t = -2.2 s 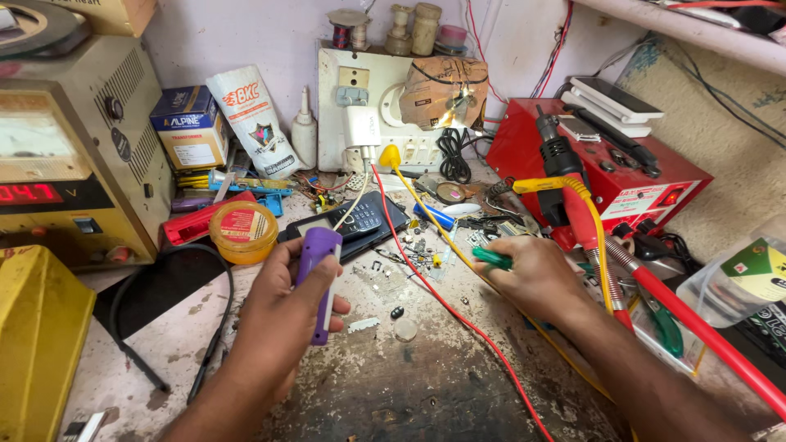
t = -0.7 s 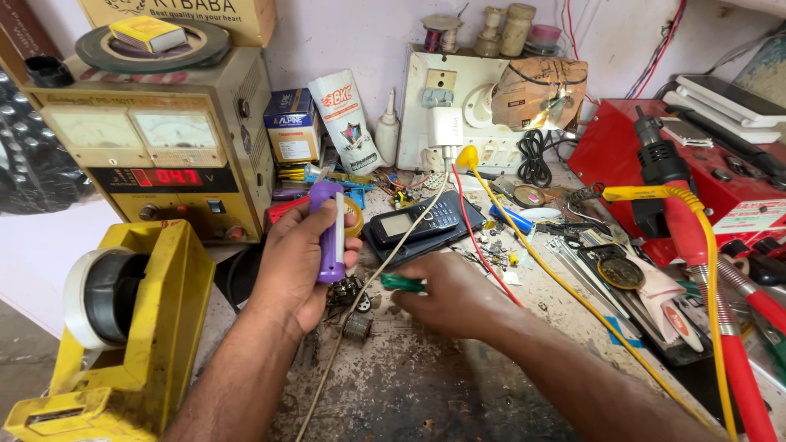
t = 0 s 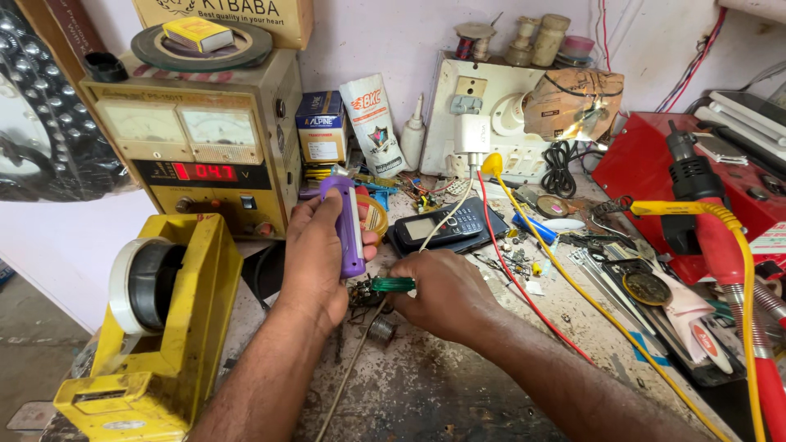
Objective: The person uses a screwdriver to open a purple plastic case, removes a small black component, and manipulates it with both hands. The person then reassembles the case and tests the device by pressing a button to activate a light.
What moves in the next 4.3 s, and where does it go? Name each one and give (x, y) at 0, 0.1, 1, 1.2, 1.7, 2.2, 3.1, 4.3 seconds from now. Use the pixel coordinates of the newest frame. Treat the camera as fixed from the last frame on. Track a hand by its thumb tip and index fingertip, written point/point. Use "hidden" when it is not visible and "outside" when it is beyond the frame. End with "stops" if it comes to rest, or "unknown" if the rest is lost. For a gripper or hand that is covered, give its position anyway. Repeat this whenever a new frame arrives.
purple plastic flashlight: (344, 226) (346, 224) (357, 218) (360, 218) (404, 221) (460, 249) (459, 261) (463, 258)
green-handled screwdriver: (393, 285) (388, 286) (374, 285) (371, 284) (504, 243) (541, 268) (516, 303) (522, 292)
left hand: (332, 191)/(347, 196) (332, 191)/(345, 195) (347, 198)/(354, 187) (349, 198)/(357, 185) (399, 205)/(415, 186) (459, 243)/(463, 219) (459, 251)/(463, 236) (469, 270)/(474, 242)
right hand: (393, 300)/(393, 288) (391, 299)/(386, 291) (386, 297)/(385, 294) (382, 300)/(393, 293) (476, 257)/(473, 249) (514, 280)/(504, 276) (500, 307)/(485, 287) (498, 324)/(494, 296)

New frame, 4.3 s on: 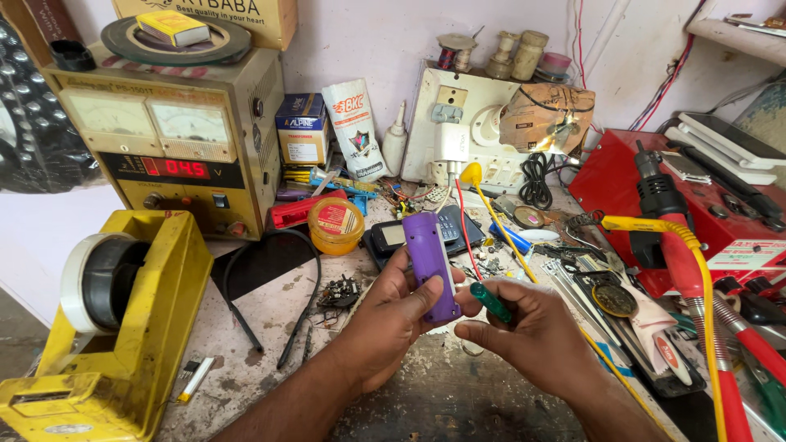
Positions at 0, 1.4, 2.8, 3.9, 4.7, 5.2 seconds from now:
purple plastic flashlight: (431, 266) (421, 272) (423, 290) (428, 291) stops
green-handled screwdriver: (490, 302) (511, 292) (499, 299) (493, 299) (500, 300) (498, 303)
left hand: (437, 279)/(443, 251) (428, 274)/(430, 259) (436, 292)/(432, 291) (444, 293)/(437, 294) (447, 297)/(435, 285) (448, 299)/(438, 293)
right hand: (465, 334)/(463, 305) (497, 313)/(540, 256) (504, 311)/(508, 248) (493, 303)/(497, 253) (495, 305)/(493, 252) (498, 313)/(497, 254)

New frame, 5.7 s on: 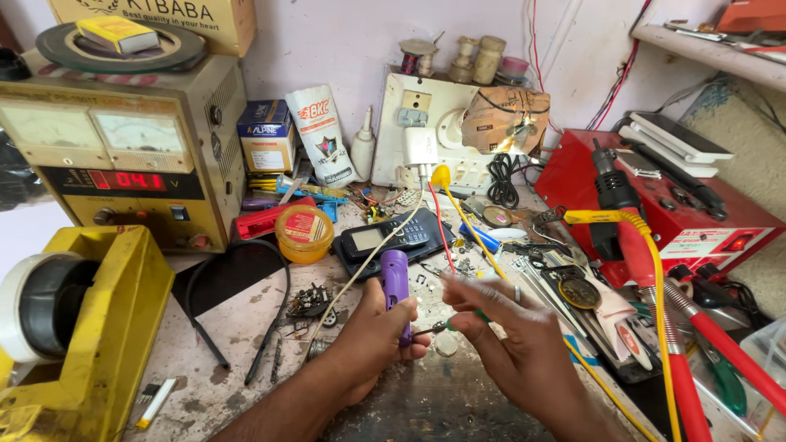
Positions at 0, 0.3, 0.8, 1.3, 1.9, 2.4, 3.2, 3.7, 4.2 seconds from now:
purple plastic flashlight: (397, 295) (399, 292) (396, 285) (399, 282) (413, 286) (412, 291) (410, 288) (414, 287) (404, 278)
green-handled screwdriver: (467, 320) (457, 321) (431, 343) (455, 348) (451, 357) (456, 365) (425, 357) (428, 359) (490, 351)
left hand: (415, 301)/(405, 296) (417, 304)/(404, 292) (413, 301)/(398, 277) (417, 301)/(401, 271) (424, 306)/(408, 291) (427, 303)/(423, 315) (423, 297)/(421, 301) (428, 299)/(424, 295) (418, 290)/(414, 272)
right hand: (454, 319)/(449, 273) (443, 332)/(437, 299) (479, 377)/(451, 339) (470, 372)/(444, 338) (465, 383)/(443, 344) (466, 383)/(441, 347) (455, 381)/(430, 343) (440, 366)/(435, 361) (472, 358)/(463, 336)

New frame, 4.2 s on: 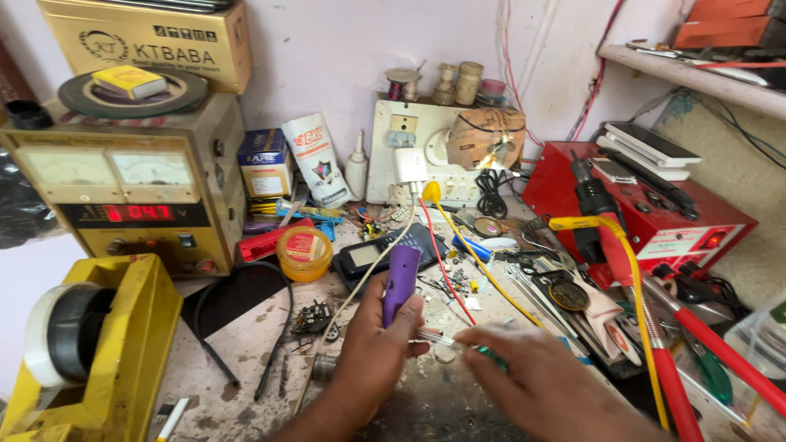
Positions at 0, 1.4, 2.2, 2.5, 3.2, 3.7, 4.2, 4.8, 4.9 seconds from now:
purple plastic flashlight: (400, 289) (417, 308) (419, 309) (416, 305) (420, 314) (405, 315) (392, 308) (395, 320) (397, 319)
green-handled screwdriver: (483, 352) (449, 315) (458, 319) (466, 316) (455, 319) (513, 312) hidden hidden hidden
small black switch button: (435, 333) (435, 333) (435, 333) (435, 333) (435, 333) (435, 333) (435, 323) (435, 310) (429, 312)
left hand: (414, 300)/(409, 283) (435, 334)/(432, 296) (434, 338)/(427, 296) (432, 331)/(418, 264) (426, 341)/(420, 267) (415, 322)/(392, 271) (412, 302)/(392, 268) (426, 320)/(404, 300) (432, 320)/(409, 299)
right hand: (466, 359)/(458, 339) (501, 354)/(462, 309) (486, 340)/(473, 317) (494, 339)/(478, 310) (500, 350)/(476, 315) (502, 318)/(506, 298) (440, 333)/(447, 321) (447, 313)/(434, 304) (440, 317)/(430, 307)

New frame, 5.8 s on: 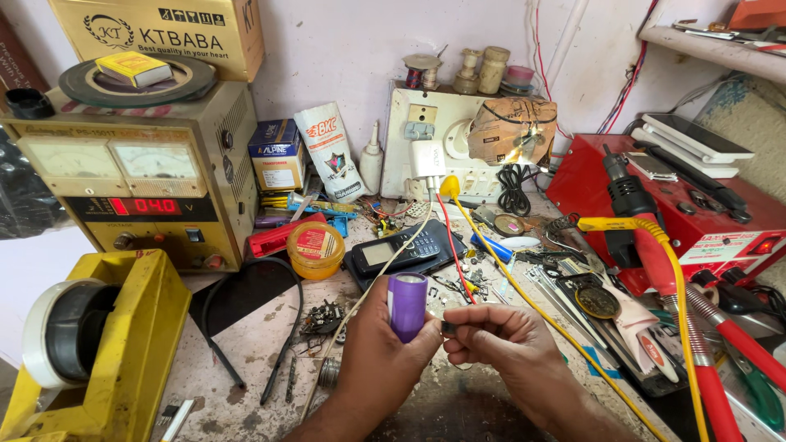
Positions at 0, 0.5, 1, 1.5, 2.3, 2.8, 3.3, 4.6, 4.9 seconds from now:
purple plastic flashlight: (407, 313) (410, 313) (401, 322) (411, 326) (408, 323) (425, 336) (425, 332) (433, 337) (434, 338)
small black switch button: (448, 328) (447, 327) (450, 317) (462, 319) (463, 313) (463, 316) (463, 318) (455, 324) (454, 323)
left hand: (436, 322)/(419, 303) (439, 324)/(420, 303) (436, 315)/(420, 295) (445, 319)/(431, 287) (444, 317)/(427, 284) (408, 290)/(431, 297) (417, 295)/(434, 284) (433, 301)/(446, 295) (434, 302)/(447, 299)
right hand: (465, 330)/(447, 319) (461, 332)/(447, 320) (464, 335)/(450, 310) (479, 321)/(462, 312) (477, 323)/(467, 311) (472, 322)/(462, 310) (473, 323)/(461, 310) (463, 327)/(452, 318) (462, 327)/(455, 315)

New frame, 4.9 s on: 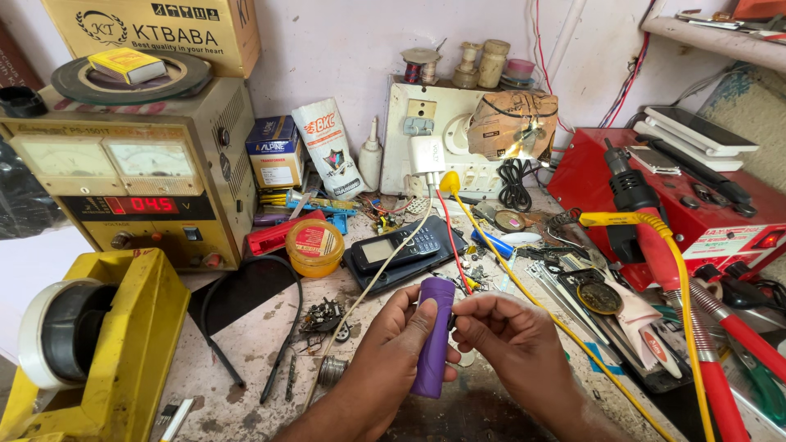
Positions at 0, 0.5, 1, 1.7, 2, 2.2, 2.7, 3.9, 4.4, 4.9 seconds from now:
purple plastic flashlight: (432, 336) (434, 331) (438, 325) (442, 317) (451, 310) (452, 308) (454, 303) (418, 324) (426, 330) hidden
small black switch button: (452, 322) (454, 315) (459, 315) (465, 312) (473, 314) (472, 314) (474, 317) (470, 307) (450, 315) hidden
left hand: (432, 301)/(445, 297) (436, 317)/(439, 282) (437, 311)/(442, 275) (445, 316)/(436, 263) (454, 323)/(452, 264) (453, 327)/(452, 267) (455, 332)/(456, 276) (403, 349)/(414, 305) (432, 323)/(432, 290) (448, 322)/(451, 310)
right hand: (461, 325)/(454, 313) (458, 328)/(450, 309) (468, 327)/(458, 302) (475, 327)/(470, 310) (482, 324)/(482, 306) (481, 325)/(478, 305) (483, 329)/(479, 308) (486, 315)/(473, 292) (460, 324)/(458, 318) (457, 329)/(459, 324)

